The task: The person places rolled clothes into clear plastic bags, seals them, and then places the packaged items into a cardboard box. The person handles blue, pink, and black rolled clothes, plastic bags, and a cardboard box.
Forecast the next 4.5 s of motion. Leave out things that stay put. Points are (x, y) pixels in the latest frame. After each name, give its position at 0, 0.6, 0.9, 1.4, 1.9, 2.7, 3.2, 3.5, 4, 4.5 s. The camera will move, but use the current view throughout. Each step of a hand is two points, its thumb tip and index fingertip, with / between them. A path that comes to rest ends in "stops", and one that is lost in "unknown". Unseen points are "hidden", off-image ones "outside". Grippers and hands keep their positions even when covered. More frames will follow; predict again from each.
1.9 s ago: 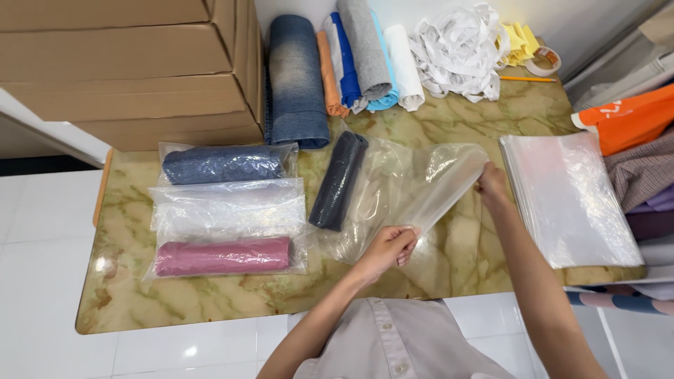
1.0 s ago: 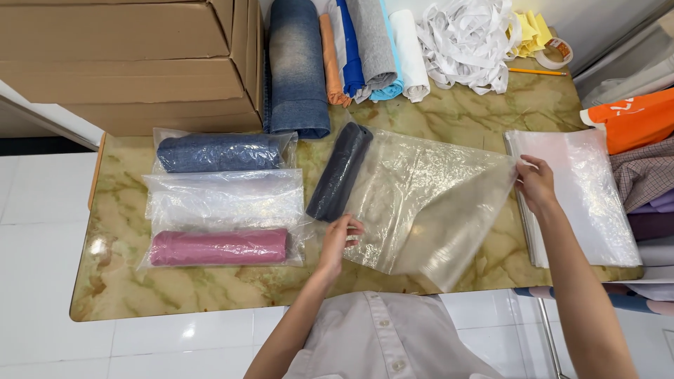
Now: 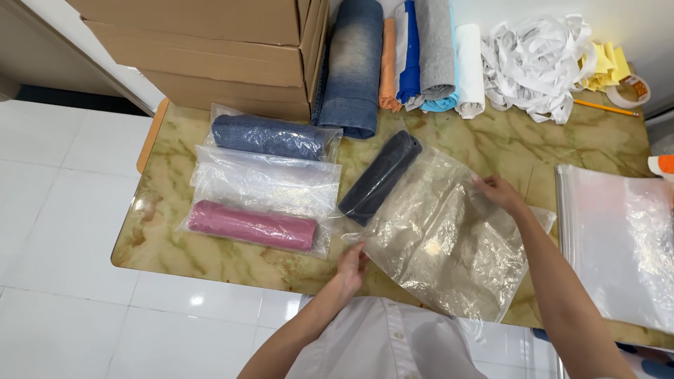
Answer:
black rolled garment in clear plastic bag: (392, 189) (412, 186) (456, 202) (451, 206) (489, 172) (449, 206) (449, 220) (447, 227) stops
left hand: (366, 239)/(362, 244) (379, 217)/(381, 215) (381, 179)/(376, 168) (374, 161)/(374, 166) (412, 128)/(412, 125) (377, 221)/(366, 227) (376, 231)/(371, 235) (372, 234)/(369, 233) (364, 234)/(359, 214) (428, 272)/(440, 255)
right hand: (470, 177)/(481, 183) (542, 158)/(539, 169) (576, 196)/(569, 199) (582, 193)/(577, 201) (642, 172)/(630, 184) (505, 252)/(499, 259) (511, 259)/(502, 265) (508, 268)/(502, 275) (505, 270)/(524, 265) (516, 213)/(520, 213)

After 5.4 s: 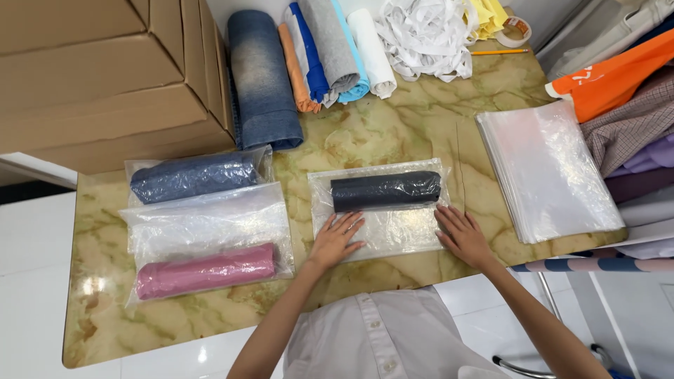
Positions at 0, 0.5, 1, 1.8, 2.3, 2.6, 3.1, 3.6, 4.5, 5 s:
black rolled garment in clear plastic bag: (384, 196) (389, 195) (386, 194) (389, 137) (379, 208) (378, 222) (378, 226) (370, 211) (374, 209) (238, 214)
left hand: (364, 244)/(365, 221) (329, 216)/(311, 203) (330, 199)/(316, 201) (345, 141)/(327, 133) (333, 229)/(322, 198) (331, 246)/(322, 214) (315, 245)/(320, 230) (315, 206)/(313, 224) (311, 201)/(305, 206) (160, 214)/(157, 216)
right hand: (437, 234)/(433, 211) (441, 205)/(447, 184) (443, 187)/(443, 181) (430, 149)/(436, 119) (413, 227)/(425, 196) (419, 244)/(426, 209) (430, 233)/(426, 217) (424, 191)/(426, 205) (427, 188)/(429, 200) (302, 198)/(305, 197)

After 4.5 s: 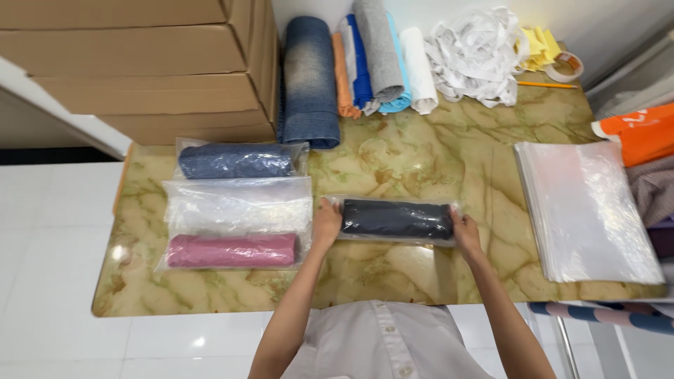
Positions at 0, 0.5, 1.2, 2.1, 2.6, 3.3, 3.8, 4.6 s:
black rolled garment in clear plastic bag: (396, 220) (267, 203) (229, 205) (219, 228) stops
left hand: (336, 202)/(329, 206) (196, 191)/(193, 193) (274, 191)/(261, 183) outside unknown
right hand: (452, 207)/(453, 220) (329, 198)/(331, 197) (346, 196)/(344, 195) outside outside unknown

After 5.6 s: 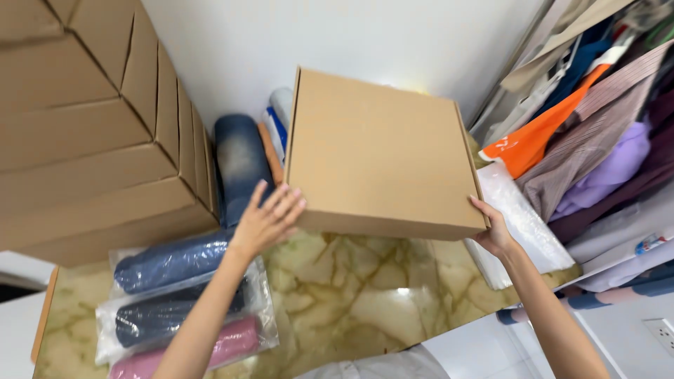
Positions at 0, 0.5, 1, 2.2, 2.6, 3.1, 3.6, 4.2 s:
brown cardboard box with hinged lid: (381, 158) (386, 213) (383, 222) (362, 221) (366, 212) (369, 211) (359, 213) (357, 205)
left hand: (301, 223)/(308, 202) (332, 289)/(334, 266) (329, 290)/(324, 248) (261, 150)/(261, 124) (297, 147)/(255, 100) (280, 115)/(238, 87) (249, 107)/(221, 102) (236, 195)/(243, 189)
right hand: (474, 197)/(460, 201) (476, 220)/(466, 229) (476, 199)/(456, 212) (488, 139)/(455, 127) (428, 116)/(428, 107) (442, 101)/(443, 111) (407, 121)/(409, 108) (363, 157)/(357, 146)

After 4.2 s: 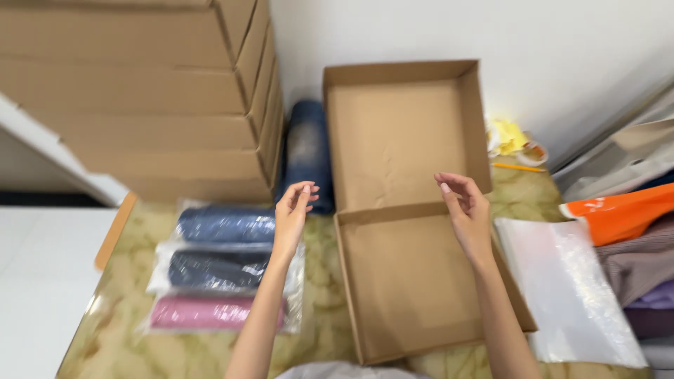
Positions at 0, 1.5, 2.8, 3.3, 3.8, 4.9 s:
black rolled garment in clear plastic bag: (218, 270) (235, 266) (237, 269) (238, 269) (235, 284) (468, 323)
blue rolled garment in clear plastic bag: (227, 225) (227, 225) (243, 227) (240, 221) (232, 205) (448, 246)
pink rolled garment in clear plastic bag: (215, 313) (215, 313) (233, 312) (240, 307) (237, 323) (452, 362)
left hand: (307, 188)/(314, 184) (193, 246)/(165, 257) (201, 224)/(201, 240) (189, 236)/(190, 254) (154, 229)/(158, 257) (379, 254)/(377, 258)
right hand: (446, 189)/(442, 175) (289, 256)/(317, 256) (281, 251)/(293, 255) (279, 244)/(287, 243) (298, 238)/(310, 237) (508, 280)/(511, 273)

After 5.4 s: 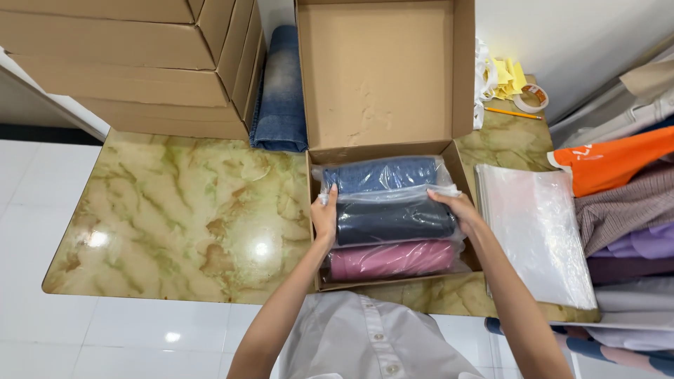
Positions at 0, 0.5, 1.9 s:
left hand: (336, 188)/(335, 207) (340, 185)/(334, 187) (344, 212)/(320, 207)
right hand: (423, 195)/(431, 195) (414, 190)/(422, 191) (461, 223)/(462, 204)

